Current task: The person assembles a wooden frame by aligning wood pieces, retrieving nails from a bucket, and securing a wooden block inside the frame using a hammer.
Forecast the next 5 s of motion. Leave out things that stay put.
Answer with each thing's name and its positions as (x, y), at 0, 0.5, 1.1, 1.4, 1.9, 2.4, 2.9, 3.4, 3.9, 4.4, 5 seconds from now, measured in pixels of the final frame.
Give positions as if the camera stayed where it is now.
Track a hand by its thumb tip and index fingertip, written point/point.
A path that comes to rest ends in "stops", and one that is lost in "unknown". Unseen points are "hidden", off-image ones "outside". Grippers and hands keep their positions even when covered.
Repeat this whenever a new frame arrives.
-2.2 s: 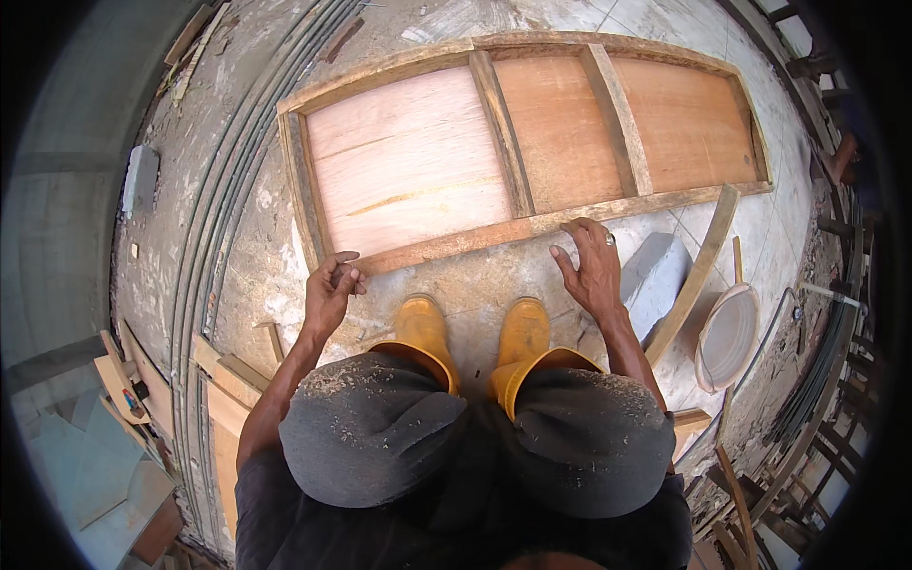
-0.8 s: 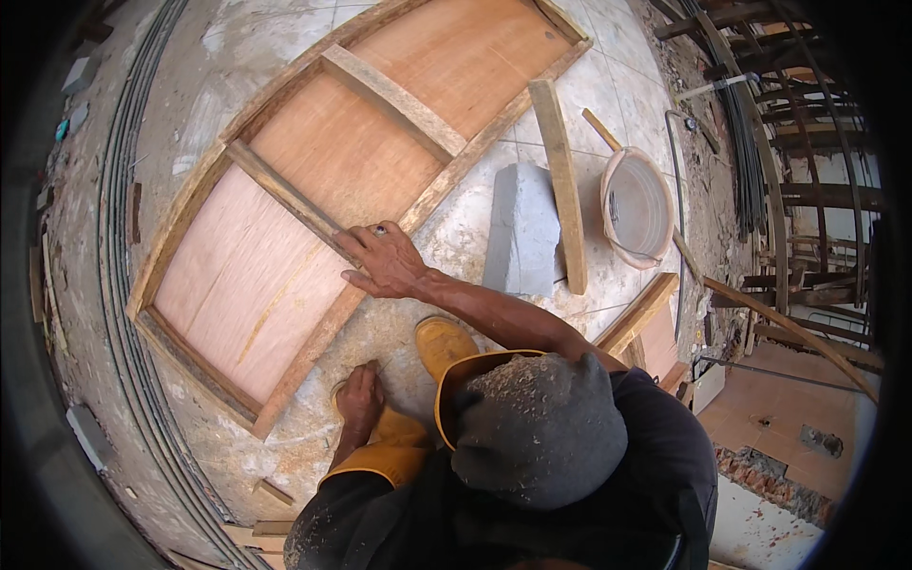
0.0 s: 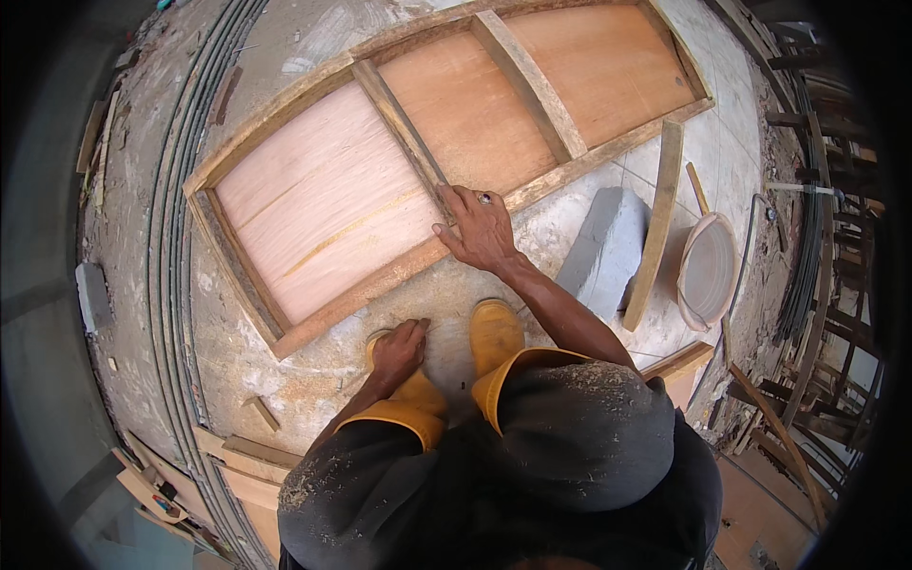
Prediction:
right hand: (439, 227)/(445, 186) (443, 226)/(448, 183) (478, 182)/(478, 163) (483, 180)/(484, 169) stops

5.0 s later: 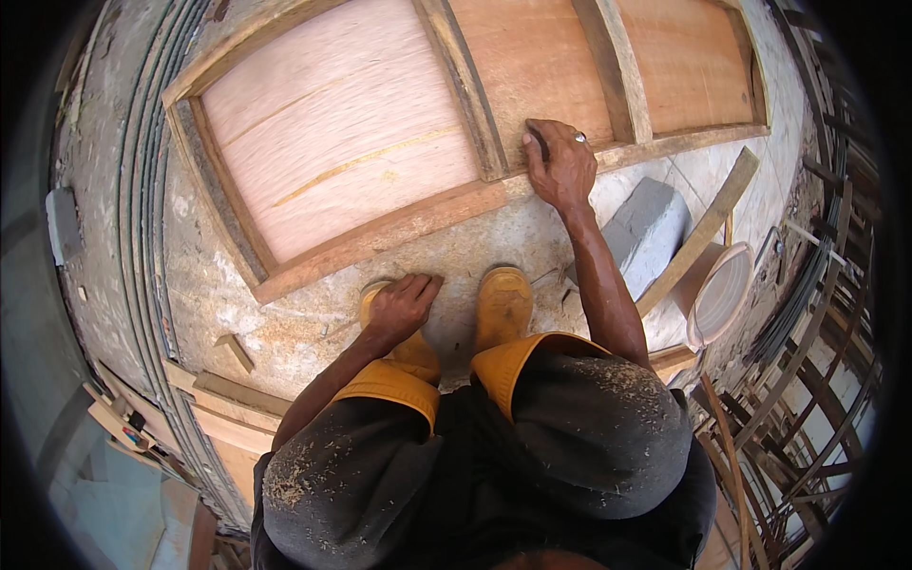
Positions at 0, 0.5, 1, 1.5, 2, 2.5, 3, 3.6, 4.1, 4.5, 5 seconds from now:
long wooden frame section with orange plywood: (610, 68) (610, 68) (610, 68) (610, 68) (610, 68) (610, 68) (604, 51) (608, 49) (611, 57) (628, 76) (619, 62)
left hand: (426, 292)/(440, 280) (425, 292)/(439, 277) (420, 291)/(436, 276) (417, 290)/(439, 270) (415, 288)/(431, 277) outside outside outside outside (389, 4)/outside (332, 17)/outside
right hand: (532, 135)/(535, 121) (531, 136)/(535, 122) (531, 136)/(535, 123) (532, 135)/(534, 123) (533, 138)/(536, 124) (541, 190)/(570, 190) (524, 182)/(534, 187) (512, 172)/(530, 188) (517, 175)/(538, 189) (539, 158)/(557, 165) (451, 107)/(466, 89)

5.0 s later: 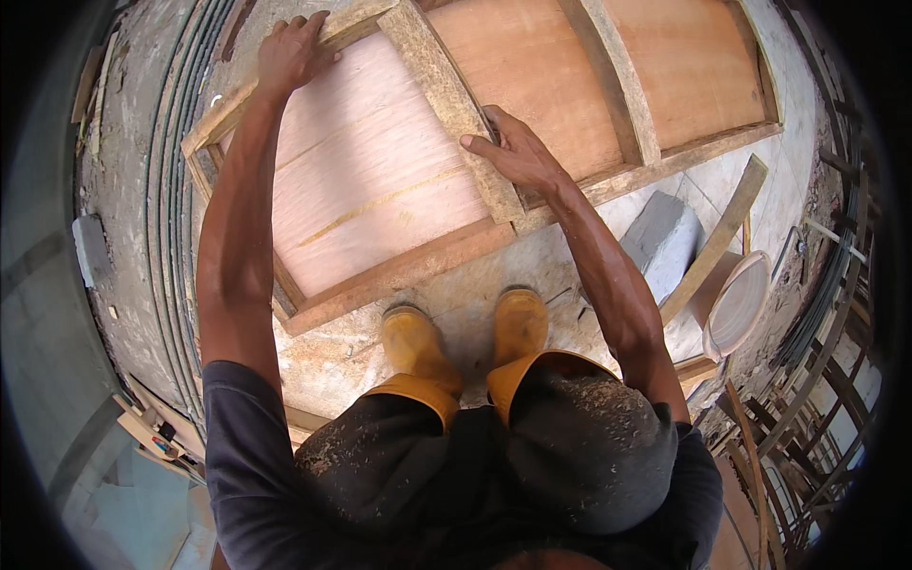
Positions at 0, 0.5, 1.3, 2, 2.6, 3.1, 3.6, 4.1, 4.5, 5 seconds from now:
long wooden frame section with orange plywood: (616, 83) (616, 83) (614, 63) (697, 47) (754, 121) (741, 121) (749, 126) (758, 137) (776, 162) (828, 191)
short wooden frame section with pink plywood: (356, 168) (356, 168) (356, 168) (356, 168) (356, 168) (356, 168) (346, 157) (213, 190) (269, 155) (200, 102)
short wooden block: (456, 111) (532, 115) (500, 308) stops
left hand: (338, 52)/(325, 9) (335, 46)/(330, 6) (396, 43)/outside outside outside (295, 51)/(269, 7) (268, 74)/(267, 35) (125, 134)/(141, 9) (121, 162)/(187, 6) (452, 105)/outside
right hand: (458, 139)/(474, 117) (569, 175)/(556, 130) (573, 180)/(590, 199) (550, 155)/(579, 166) (829, 96)/(825, 90) (814, 66)/(789, 93) (798, 60)/(778, 74) unknown

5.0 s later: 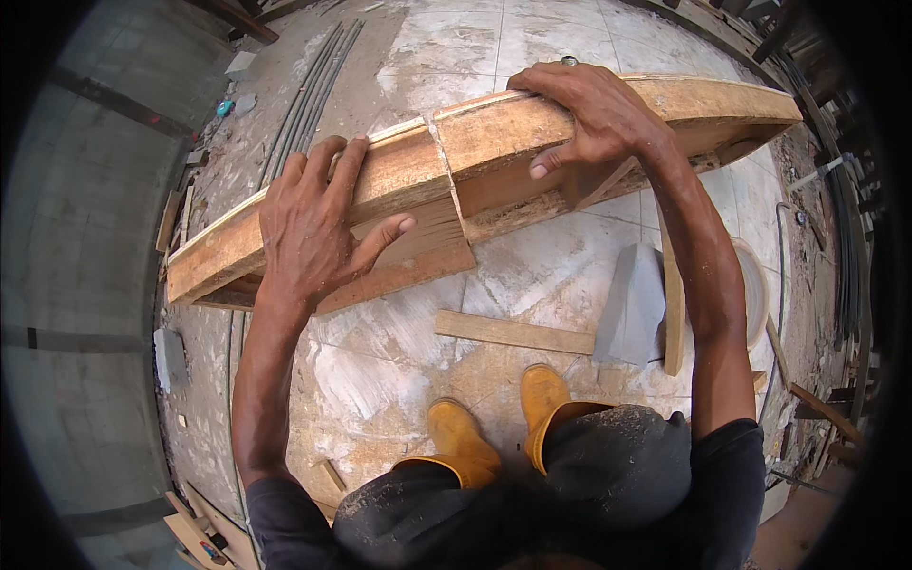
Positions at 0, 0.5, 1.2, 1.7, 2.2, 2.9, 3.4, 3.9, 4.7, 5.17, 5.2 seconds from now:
long wooden frame section with orange plywood: (606, 142) (612, 133) (587, 153) (596, 160) (571, 162) (560, 168) (568, 160) (562, 161) (578, 154) (564, 149) (566, 153)
short wooden frame section with pink plywood: (325, 221) (331, 217) (340, 238) (366, 230) (352, 224) (341, 231) (347, 226) (345, 226) (353, 214) (339, 216) (340, 215)
short wooden block: (514, 333) (514, 333) (514, 333) (514, 333) (514, 333) (500, 330) (464, 233) (462, 220) stops
left hand: (407, 222)/(361, 143) (449, 196)/(400, 126) (466, 178)/(425, 116) (465, 184)/(431, 108) (464, 184)/(429, 104) (454, 161)/(417, 93) (459, 154)/(424, 93) (452, 155)/(418, 90) (441, 153)/(414, 85) (443, 151)/(410, 77) (447, 151)/(412, 76)
right hand: (535, 176)/(520, 85) (532, 174)/(518, 93) (516, 304)/(531, 274) (470, 277)/(486, 274) (462, 261)/(479, 263) (491, 345)/(498, 314) (483, 246)/(455, 230) (483, 268)/(487, 262) (432, 261)/(432, 258) (447, 253)/(461, 232) (462, 232)/(481, 201)

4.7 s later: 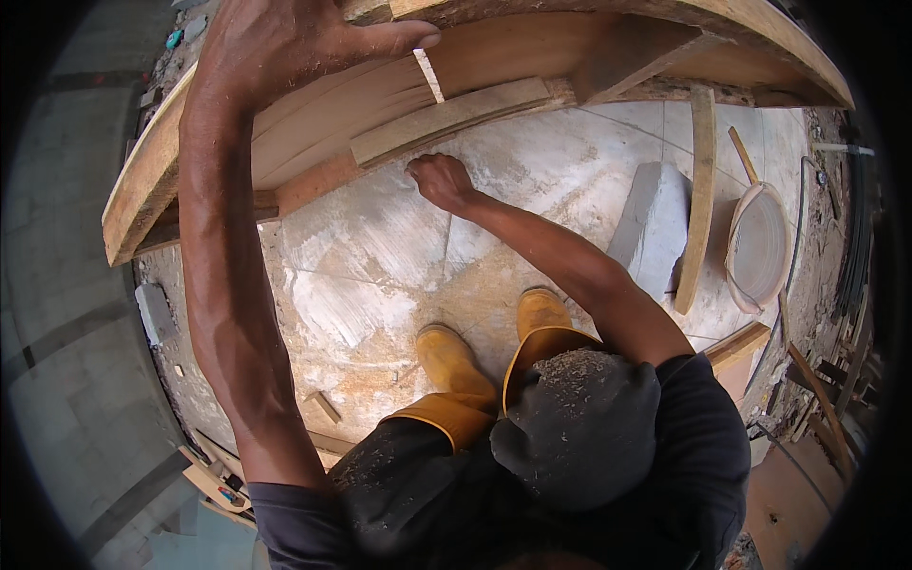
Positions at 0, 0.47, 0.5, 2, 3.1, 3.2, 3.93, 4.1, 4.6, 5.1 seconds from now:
long wooden frame section with orange plywood: (627, 46) (607, 35) (610, 41) (646, 64) (704, 19) (703, 15) (717, 28) (715, 27) (719, 23) (704, 19)
short wooden frame section with pink plywood: (278, 135) (268, 138) (269, 136) (302, 126) (213, 112) (200, 120) (213, 124) (212, 123) (209, 114) (206, 112)
left hand: (413, 30)/outside (415, 27)/outside (422, 27)/outside (438, 30)/outside (452, 50)/outside (450, 44)/outside (449, 51)/outside (449, 49)/outside (453, 60)/outside (437, 48)/outside
right hand: (417, 162)/(417, 159) (430, 163)/(448, 135) (449, 138)/(477, 96) outside (532, 24)/outside (536, 29)/outside (539, 39)/outside (538, 38)/outside (536, 29)/outside (533, 21)/outside

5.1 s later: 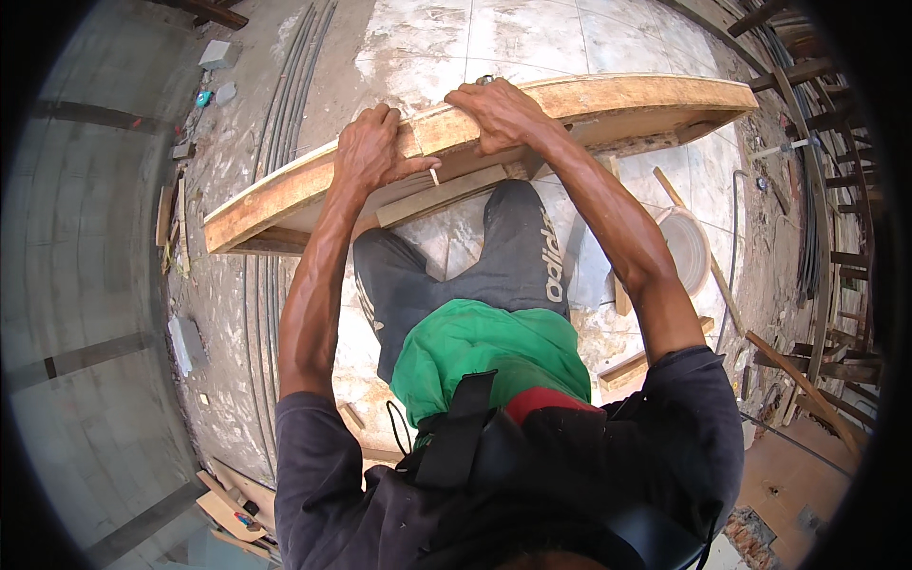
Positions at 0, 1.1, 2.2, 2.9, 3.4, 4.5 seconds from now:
long wooden frame section with orange plywood: (584, 117) (579, 117) (586, 116) (584, 112) (557, 101) (527, 91)
short wooden frame section with pink plywood: (311, 185) (311, 187) (311, 185) (310, 179) (317, 179) (334, 155)
left hand: (441, 163)/(395, 126) (446, 166)/(398, 128) (441, 157)/(394, 124) (437, 160)/(391, 128) (444, 181)/(404, 132) (435, 170)/(426, 127)

